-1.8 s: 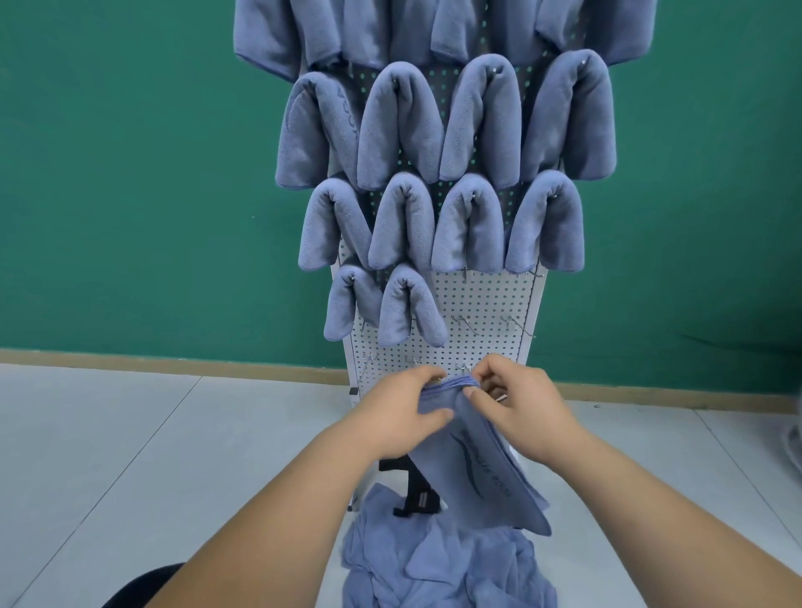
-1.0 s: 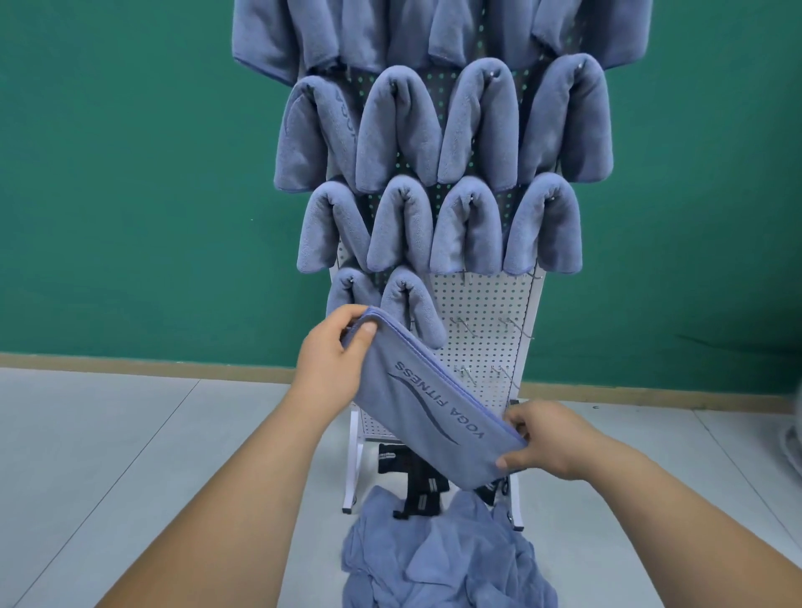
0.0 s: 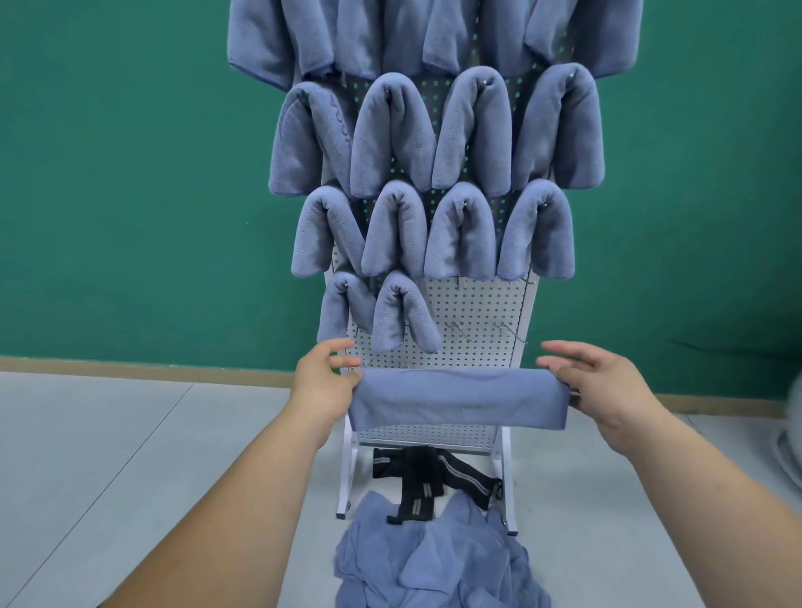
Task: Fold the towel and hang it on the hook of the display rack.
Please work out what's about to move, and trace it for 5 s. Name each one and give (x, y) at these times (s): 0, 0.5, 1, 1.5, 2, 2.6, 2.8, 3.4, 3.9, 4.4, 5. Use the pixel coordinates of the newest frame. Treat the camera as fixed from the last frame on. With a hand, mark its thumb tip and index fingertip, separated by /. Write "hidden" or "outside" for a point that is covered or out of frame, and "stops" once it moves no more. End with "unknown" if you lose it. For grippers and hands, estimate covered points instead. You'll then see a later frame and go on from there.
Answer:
blue towel: (457, 397) (463, 396) (464, 379) (463, 359) (459, 357) (460, 280) (459, 285) (460, 300) (461, 311) stops
left hand: (357, 371)/(353, 345) (376, 384)/(377, 385) (367, 356)/(357, 375) (439, 357)/(423, 342) (449, 356)/(444, 348) (439, 285)/(434, 274) (441, 282)/(439, 279) (452, 315)/(443, 295) (445, 414)/(429, 379) (409, 581)/(404, 550) (403, 575)/(402, 580)
right hand: (553, 369)/(544, 349) (545, 385)/(541, 381) (544, 362)/(548, 367) (493, 349)/(511, 348) (462, 367)/(468, 342) (489, 296)/(482, 280) (482, 293)/(478, 279) (468, 324)/(473, 305) (469, 419)/(490, 376) (459, 595)/(451, 555) (471, 599)/outside

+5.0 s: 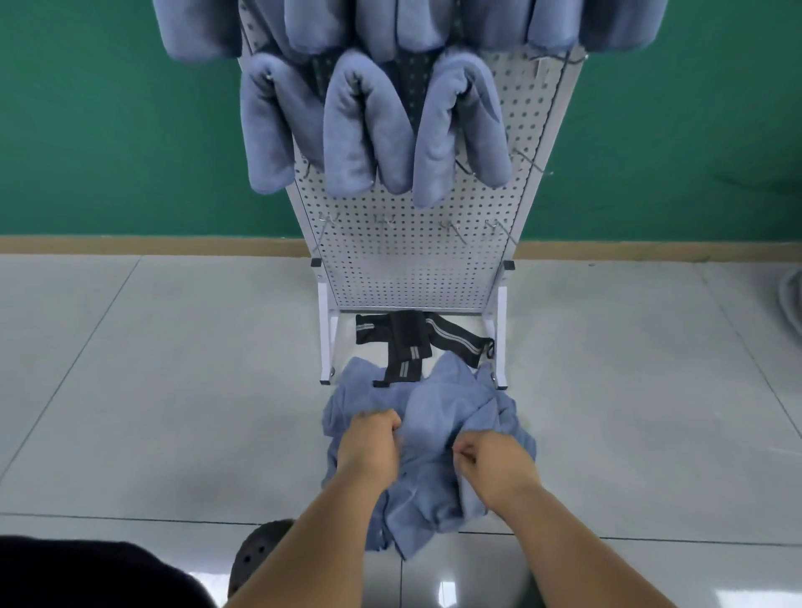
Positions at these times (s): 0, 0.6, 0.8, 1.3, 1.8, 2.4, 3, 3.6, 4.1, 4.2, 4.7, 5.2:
blue towel: (432, 439) (419, 433) (428, 380) (385, 398) (418, 373) (438, 308) (429, 363) (424, 288) (434, 345) (446, 352) (411, 366) (450, 362)
left hand: (390, 436)/(390, 442) (411, 339)/(409, 335) (409, 309)/(399, 292) (422, 295)/(412, 302) (397, 300)/(382, 301) (292, 251)/(279, 272) (426, 270)/(424, 274) (293, 220)/(295, 232) (359, 254)/(363, 232) (383, 259)/(384, 233) (441, 261)/(434, 241) (427, 264)/(425, 261)
right hand: (460, 454)/(459, 462) (418, 361)/(414, 351) (438, 285)/(443, 286) (428, 306)/(442, 303) (456, 262)/(463, 269) (568, 235)/(576, 244) (438, 271)/(441, 260) (538, 249)/(544, 254) (493, 263)/(469, 233) (488, 276)/(455, 242) (445, 258)/(456, 246) (436, 280)/(445, 276)

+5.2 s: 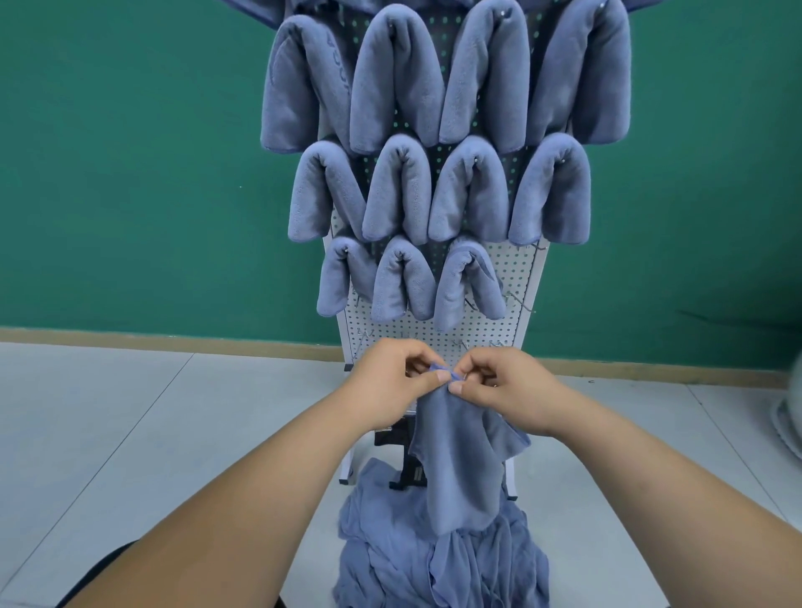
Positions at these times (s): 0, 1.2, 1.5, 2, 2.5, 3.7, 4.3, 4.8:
blue towel: (461, 451) (439, 409) (438, 399) (456, 364) (451, 418) (444, 407) (445, 434) (432, 414)
left hand: (444, 375)/(443, 373) (342, 338)/(343, 337) (327, 336)/(333, 337) (345, 316)/(350, 327) (397, 330)/(398, 338) (398, 345)/(398, 343) (388, 368)/(394, 357) (440, 341)/(444, 338)
right hand: (451, 387)/(457, 384) (532, 337)/(532, 332) (516, 354)/(531, 356) (560, 303)/(561, 310) (507, 331)/(509, 337) (487, 359)/(492, 361) (467, 375)/(479, 374) (453, 421)/(450, 400)

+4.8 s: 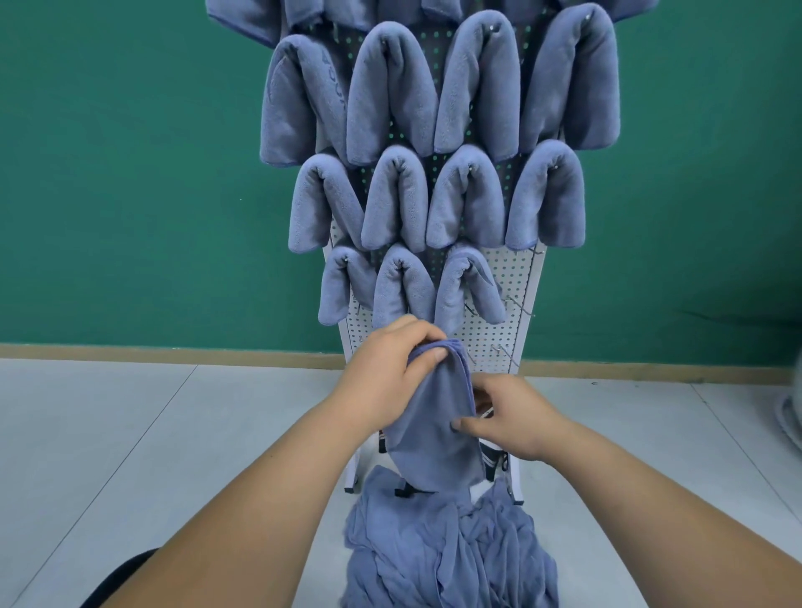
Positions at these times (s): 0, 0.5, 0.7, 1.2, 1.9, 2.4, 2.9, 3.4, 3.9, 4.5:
blue towel: (435, 420) (426, 391) (426, 376) (455, 392) (461, 373) (463, 351) (471, 383) (507, 345) (548, 316) (546, 259)
left hand: (440, 347)/(444, 344) (360, 313)/(369, 310) (333, 311)/(338, 316) (366, 357)/(346, 348) (379, 368)/(386, 354) (365, 329)/(368, 327) (395, 351)/(380, 360) (491, 340)/(479, 320) (537, 330)/(529, 304) (515, 277)/(524, 257)
right hand: (456, 426)/(452, 405) (493, 454)/(510, 431) (502, 399)/(518, 404) (535, 360)/(564, 336) (539, 372)/(529, 356) (543, 344)/(547, 340) (532, 358)/(554, 367) (518, 346)/(535, 335) (559, 319)/(563, 307) (568, 262)/(563, 245)

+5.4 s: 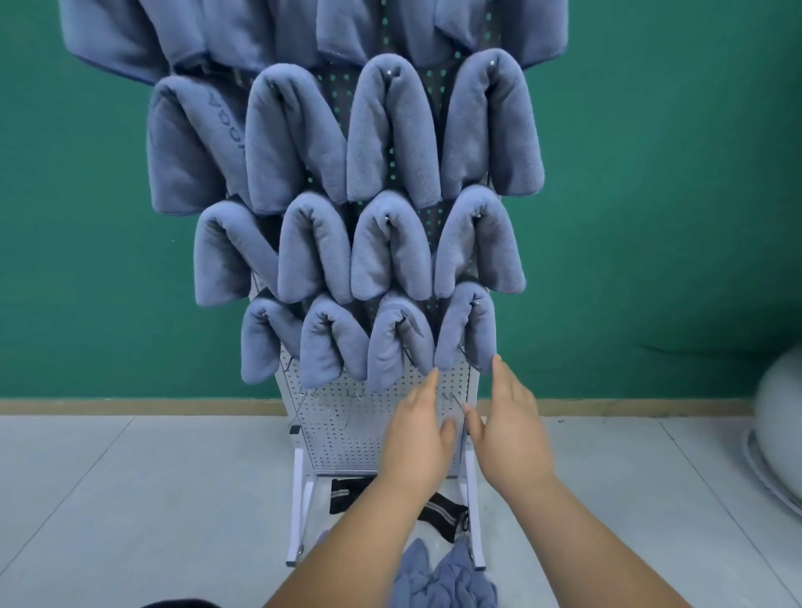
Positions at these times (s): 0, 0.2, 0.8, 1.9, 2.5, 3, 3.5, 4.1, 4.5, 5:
blue towel: hidden hidden outside outside (356, 585) (364, 555) (347, 520) (341, 515) (352, 511) (349, 556)
left hand: (452, 410)/(432, 364) (418, 482)/(406, 433) outside/(308, 602) (353, 525)/(351, 535) (328, 489)/(317, 484) (298, 459)/(281, 462) (243, 432)/(227, 443) (211, 417)/(196, 434) (321, 450)/(324, 421) (366, 442)/(362, 450)
right hand: (470, 405)/(500, 360) (455, 447)/(476, 399) outside (342, 561)/(347, 545) (351, 489)/(366, 486) (396, 480)/(396, 478) (418, 464)/(416, 476) (461, 463)/(467, 473) (396, 445)/(392, 456) (411, 456)/(411, 463)

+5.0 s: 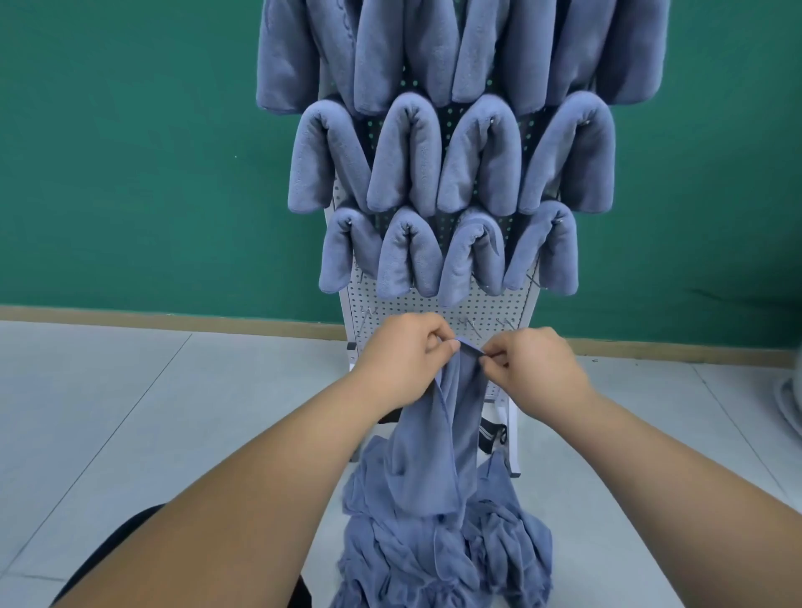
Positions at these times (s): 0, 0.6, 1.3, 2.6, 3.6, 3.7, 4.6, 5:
blue towel: (436, 432) (449, 379) (456, 411) (475, 421) (453, 422) (445, 416) (460, 374) (449, 390)
left hand: (453, 341)/(450, 347) (372, 305)/(372, 312) (401, 334)/(401, 334) (463, 348)/(456, 327) (448, 341)/(451, 341) (430, 321)/(433, 322) (348, 321)/(357, 310) (325, 318)/(328, 327)
right hand: (488, 359)/(487, 365) (530, 363)/(530, 365) (506, 334)/(490, 324) (466, 347)/(471, 334) (459, 371)/(463, 359) (468, 375)/(476, 357) (572, 326)/(587, 329) (553, 327)/(557, 335)

